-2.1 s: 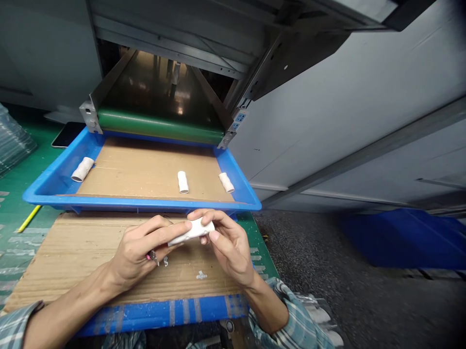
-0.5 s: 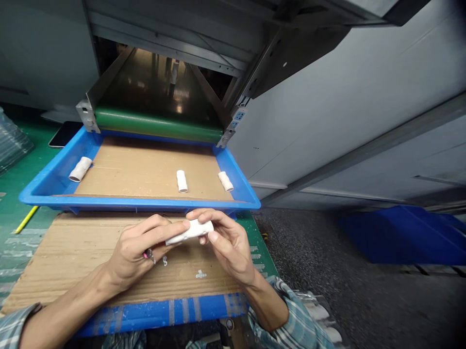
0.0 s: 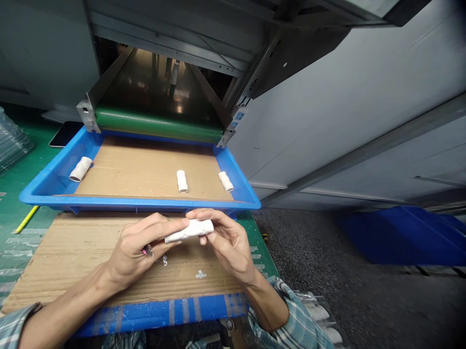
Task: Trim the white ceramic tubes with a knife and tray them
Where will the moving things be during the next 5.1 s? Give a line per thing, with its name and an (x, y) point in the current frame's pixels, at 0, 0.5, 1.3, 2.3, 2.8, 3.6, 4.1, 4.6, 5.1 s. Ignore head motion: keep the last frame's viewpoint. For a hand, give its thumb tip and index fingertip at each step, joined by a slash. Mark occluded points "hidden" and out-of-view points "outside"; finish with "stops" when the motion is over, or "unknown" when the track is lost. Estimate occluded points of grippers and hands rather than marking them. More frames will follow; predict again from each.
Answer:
white ceramic tube: (190, 230) (190, 227) (265, 183) (243, 180) (246, 177) (213, 153) (207, 176) (207, 180) (211, 185)
pink-handled knife: (148, 250) (148, 246) (133, 197) (134, 189) (136, 187) (162, 167) (181, 191) (145, 175) (143, 179)
left hand: (173, 238)/(188, 223) (178, 238)/(186, 219) (266, 206)/(213, 172) (238, 195)/(193, 173) (239, 194)/(196, 166) (200, 157)/(194, 149) (218, 176)/(197, 162) (220, 192)/(177, 182) (230, 201)/(178, 184)
right hand: (207, 231)/(198, 218) (197, 231)/(193, 212) (276, 196)/(275, 158) (259, 193)/(260, 165) (253, 188)/(260, 159) (228, 162)/(217, 137) (206, 186)/(202, 165) (206, 193)/(197, 167) (208, 195)/(190, 169)

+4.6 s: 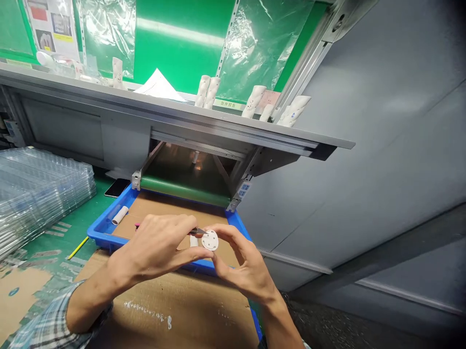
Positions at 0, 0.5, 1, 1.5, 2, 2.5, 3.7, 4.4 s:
white ceramic tube: (210, 240) (211, 244) (213, 244) (212, 247) (211, 249) (212, 248) (218, 244) (218, 244)
left hand: (212, 247)/(191, 237) (216, 253)/(191, 239) (217, 252)/(190, 245) (219, 260)/(189, 243) (219, 262)/(189, 244) (217, 260)/(190, 244) (219, 255)/(190, 247) (218, 253)/(192, 248)
right hand: (209, 249)/(204, 230) (210, 251)/(199, 231) (211, 251)/(203, 230) (212, 260)/(204, 235) (212, 259)/(202, 236) (212, 259)/(203, 236) (215, 253)/(222, 239) (216, 250)/(226, 248)

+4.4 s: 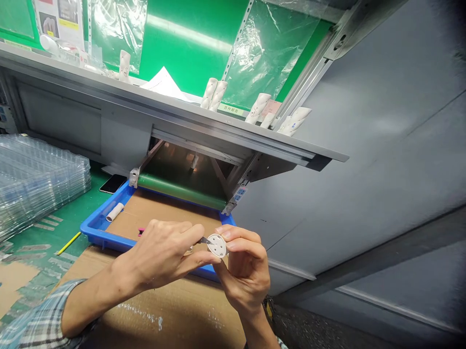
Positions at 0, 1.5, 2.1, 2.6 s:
white ceramic tube: (218, 245) (224, 238) (220, 238) (221, 237)
pink-handled knife: (176, 237) (184, 231) (177, 233) hidden
left hand: (218, 254)/(190, 249) (205, 234)/(217, 217) (206, 238)/(223, 223) (201, 229)/(214, 217)
right hand: (215, 252)/(226, 250) (215, 239)/(226, 229) stops

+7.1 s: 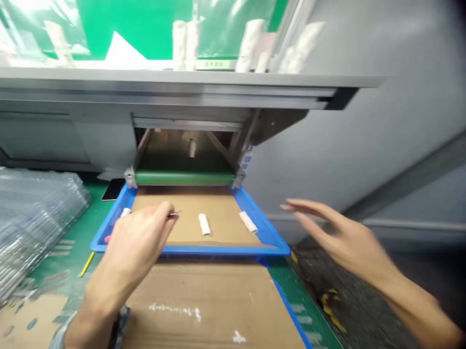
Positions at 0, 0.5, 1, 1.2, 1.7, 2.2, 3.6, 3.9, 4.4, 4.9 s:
pink-handled knife: (144, 224) (139, 221) (164, 222) (169, 225) (171, 226) (175, 232) (165, 222) (165, 220) (173, 228) (182, 223)
white ceramic tube: (192, 148) (174, 149) (223, 216) (229, 217) (229, 217) (239, 226) (221, 213) (221, 215) (223, 219) (220, 224)
left hand: (169, 215)/(167, 219) (160, 213)/(159, 221) (197, 218)/(195, 202) (205, 222)/(199, 200) (204, 225)/(204, 207) (207, 233)/(213, 211) (200, 218)/(197, 203) (198, 216)/(196, 202) (204, 224)/(197, 212) (201, 222)/(186, 228)
right hand: (296, 219)/(287, 205) (177, 155)/(179, 153) (224, 225)/(215, 199) (231, 225)/(215, 202) (227, 227)/(217, 205) (242, 208)/(225, 213) (233, 219)/(212, 194) (226, 226)/(213, 203) (212, 226)/(208, 204) (210, 226)/(198, 208)

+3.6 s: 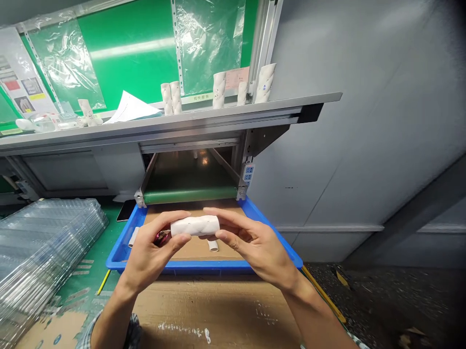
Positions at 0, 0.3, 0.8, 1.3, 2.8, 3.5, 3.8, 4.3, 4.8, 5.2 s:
pink-handled knife: (162, 237) (162, 235) (170, 242) (176, 237) (161, 246) (163, 247) (164, 248) (171, 253) (171, 249) (165, 237)
white ceramic tube: (195, 226) (195, 228) (199, 231) (195, 234) (180, 242) (180, 243) (177, 243) (173, 246) (181, 240) (188, 234)
left hand: (190, 232)/(189, 219) (188, 231)/(189, 219) (196, 237)/(191, 228) (190, 236)/(181, 242) (197, 247)/(180, 251) (199, 246)/(181, 252) (201, 246)/(183, 252) (205, 247)/(191, 259) (198, 244)/(188, 254) (176, 232)/(187, 214)
right hand: (214, 232)/(201, 211) (209, 238)/(201, 219) (202, 240)/(197, 220) (202, 240)/(190, 224) (209, 245)/(190, 234) (204, 240)/(199, 228) (203, 236)/(204, 230) (207, 242)/(211, 235) (197, 245)/(191, 220) (201, 236)/(198, 218)

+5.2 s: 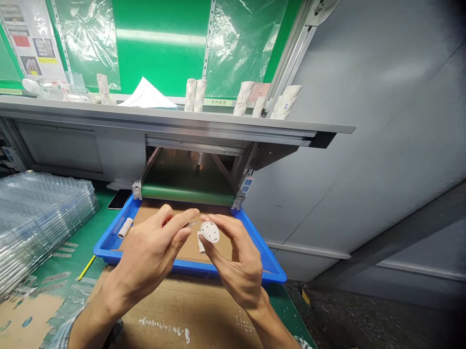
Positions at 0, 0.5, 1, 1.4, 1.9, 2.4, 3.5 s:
pink-handled knife: (171, 231) (163, 231) (162, 234) (161, 234) (178, 229) (188, 266) (160, 237)
left hand: (186, 228)/(195, 212) (190, 234)/(204, 216) (189, 233)/(205, 217) (188, 233)/(204, 219) (193, 231)/(198, 214) (209, 260)/(227, 262) (207, 242)/(182, 240)
right hand: (204, 236)/(208, 218) (207, 236)/(210, 222) (208, 235)/(210, 223) (209, 235)/(208, 223) (206, 240)/(209, 221) (221, 223)/(197, 215) (201, 238)/(202, 225)

